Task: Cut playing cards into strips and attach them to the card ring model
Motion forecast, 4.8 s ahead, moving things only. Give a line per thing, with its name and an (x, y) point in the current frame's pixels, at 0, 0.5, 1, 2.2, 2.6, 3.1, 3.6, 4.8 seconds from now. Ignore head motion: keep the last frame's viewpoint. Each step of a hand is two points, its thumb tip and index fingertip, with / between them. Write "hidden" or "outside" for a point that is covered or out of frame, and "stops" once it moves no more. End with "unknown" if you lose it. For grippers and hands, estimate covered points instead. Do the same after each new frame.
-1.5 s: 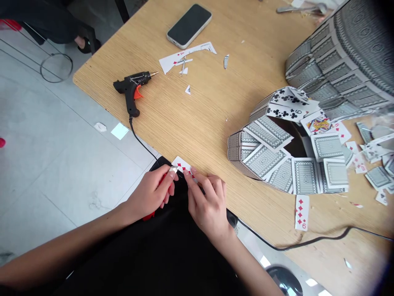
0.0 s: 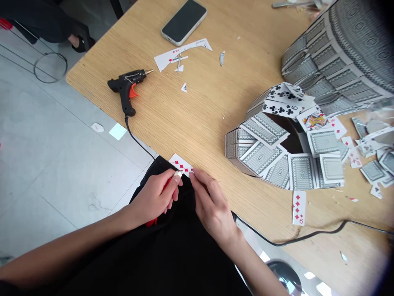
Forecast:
nine of diamonds card strip: (183, 167) (184, 164) (180, 164) (182, 163) (182, 162) (182, 159) stops

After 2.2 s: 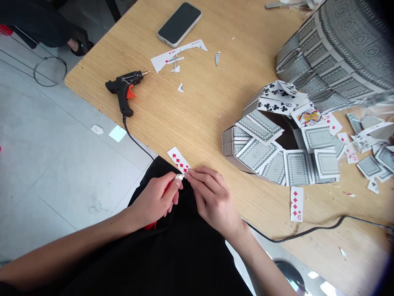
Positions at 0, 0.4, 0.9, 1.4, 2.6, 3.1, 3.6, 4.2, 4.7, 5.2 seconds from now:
red utility knife: (164, 201) (164, 198) (164, 197) (164, 200) (160, 200) (161, 195) (168, 195) (177, 191) (161, 189) (156, 191)
nine of diamonds card strip: (180, 162) (180, 161) (179, 157) (178, 157) (180, 156) (195, 150) stops
nine of diamonds card strip: (297, 204) (297, 204) (297, 204) (297, 204) (297, 204) (297, 204) (296, 203) (211, 197) (200, 173) (187, 166)
left hand: (182, 177)/(179, 190) (182, 176)/(180, 189) (182, 175)/(180, 187) (183, 176)/(182, 189) (181, 177)/(177, 190) (181, 170)/(178, 176) (193, 183)/(186, 185) (206, 188)/(193, 180) (174, 164)/(175, 176) (171, 169)/(169, 182)
right hand: (196, 187)/(183, 174) (195, 186)/(183, 173) (196, 183)/(183, 168) (196, 183)/(182, 168) (197, 182)/(183, 170) (241, 198)/(241, 186) (295, 207)/(304, 199) (207, 201)/(209, 194) (202, 178)/(198, 184) (194, 169)/(188, 163)

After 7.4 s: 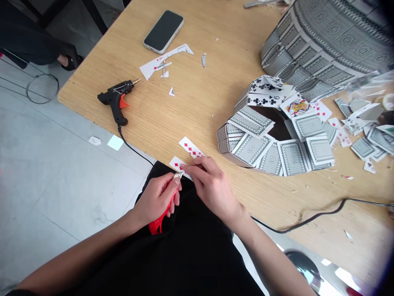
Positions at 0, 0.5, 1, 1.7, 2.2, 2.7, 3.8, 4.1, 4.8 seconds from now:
red utility knife: (166, 206) (168, 207) (170, 208) (171, 211) (174, 216) (156, 195) (161, 203) (164, 207) (167, 209)
left hand: (181, 177)/(179, 191) (184, 178)/(181, 193) (186, 177)/(182, 192) (189, 179)/(186, 195) (192, 186)/(189, 201) (171, 166)/(169, 180) (177, 172)/(175, 186) (178, 175)/(177, 189) (181, 177)/(179, 191)

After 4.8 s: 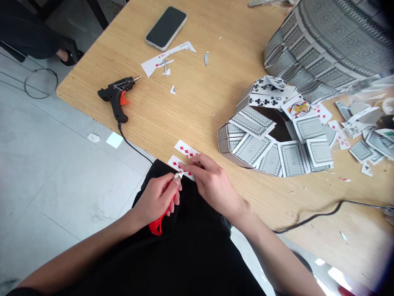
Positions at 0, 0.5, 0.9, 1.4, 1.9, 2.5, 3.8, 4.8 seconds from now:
red utility knife: (166, 207) (163, 202) (166, 215) (155, 193) (152, 183) (149, 171) (156, 155) (157, 157)
nine of diamonds card strip: (187, 150) (187, 150) (187, 150) (187, 150) (187, 150) (187, 150) (186, 160) (190, 162)
nine of diamonds card strip: (181, 167) (181, 167) (181, 166) (182, 164) (189, 174) (178, 162) (189, 128) (189, 128)
left hand: (180, 176)/(179, 190) (177, 174)/(176, 187) (189, 190)/(184, 206) (170, 175)/(166, 186) (169, 173)/(167, 173) (165, 160)/(159, 163) (181, 158)/(173, 152) (183, 158)/(172, 155)
right hand: (194, 170)/(179, 167) (195, 171)/(178, 167) (196, 171)/(179, 167) (185, 184)/(183, 168) (202, 175)/(199, 176) (211, 169)/(206, 160) (217, 163)/(216, 162) (204, 172)/(201, 176)

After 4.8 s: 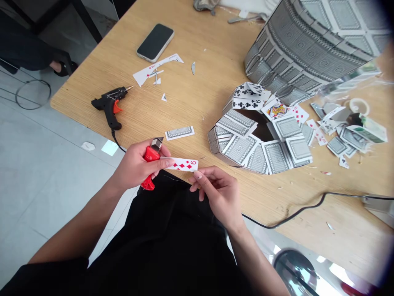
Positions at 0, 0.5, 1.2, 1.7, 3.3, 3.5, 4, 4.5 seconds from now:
red utility knife: (151, 161) (150, 148) (154, 150) (155, 152) hidden (204, 64) (199, 62) (208, 67)
nine of diamonds card strip: (180, 164) (176, 141) (180, 148) (185, 153) (355, 130) (349, 135) (346, 137) (340, 136)
left hand: (175, 161)/(165, 159) (170, 138)/(162, 137) (175, 144)/(168, 142) (177, 155)/(172, 143) unknown
right hand: (195, 173)/(193, 178) (171, 189)/(179, 164) (212, 189)/(207, 187) (199, 174)/(198, 157) (379, 110)/(356, 121) (370, 113)/(350, 121) (365, 124)/(359, 110) (360, 122)/(355, 104)

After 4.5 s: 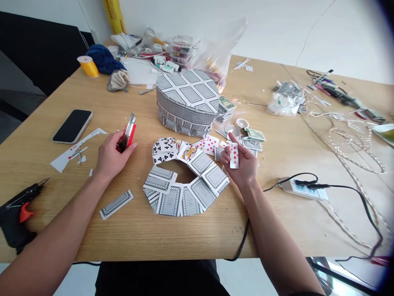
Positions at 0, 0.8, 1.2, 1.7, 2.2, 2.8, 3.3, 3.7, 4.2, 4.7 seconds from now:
red utility knife: (127, 135) (132, 140) (127, 146) stops
nine of diamonds card strip: (234, 155) (223, 148) (171, 190) (113, 203) (118, 210) (112, 201) (122, 202) (126, 176) (146, 204) (134, 225)
playing card ring model: (184, 177) (184, 177) (184, 177) (180, 175) (186, 180) (203, 193) (192, 206) (191, 206) (198, 211) (196, 187)
left hand: (136, 144)/(129, 134) (134, 143)/(134, 138) (155, 199)/(158, 181) (109, 207)/(113, 194) (112, 223)/(121, 206) (106, 215)/(112, 199) (123, 211)/(124, 198) (151, 197)/(132, 172) (163, 238)/(146, 201) (124, 236)/(130, 222)
right hand: (236, 145)/(229, 133) (235, 142)/(234, 139) (182, 193)/(188, 192) (164, 215)/(166, 176) (180, 219)/(191, 168) (251, 165)/(209, 170) (231, 176)/(220, 176) (212, 199)/(219, 181) (222, 179)/(213, 166) (168, 184)/(177, 174)

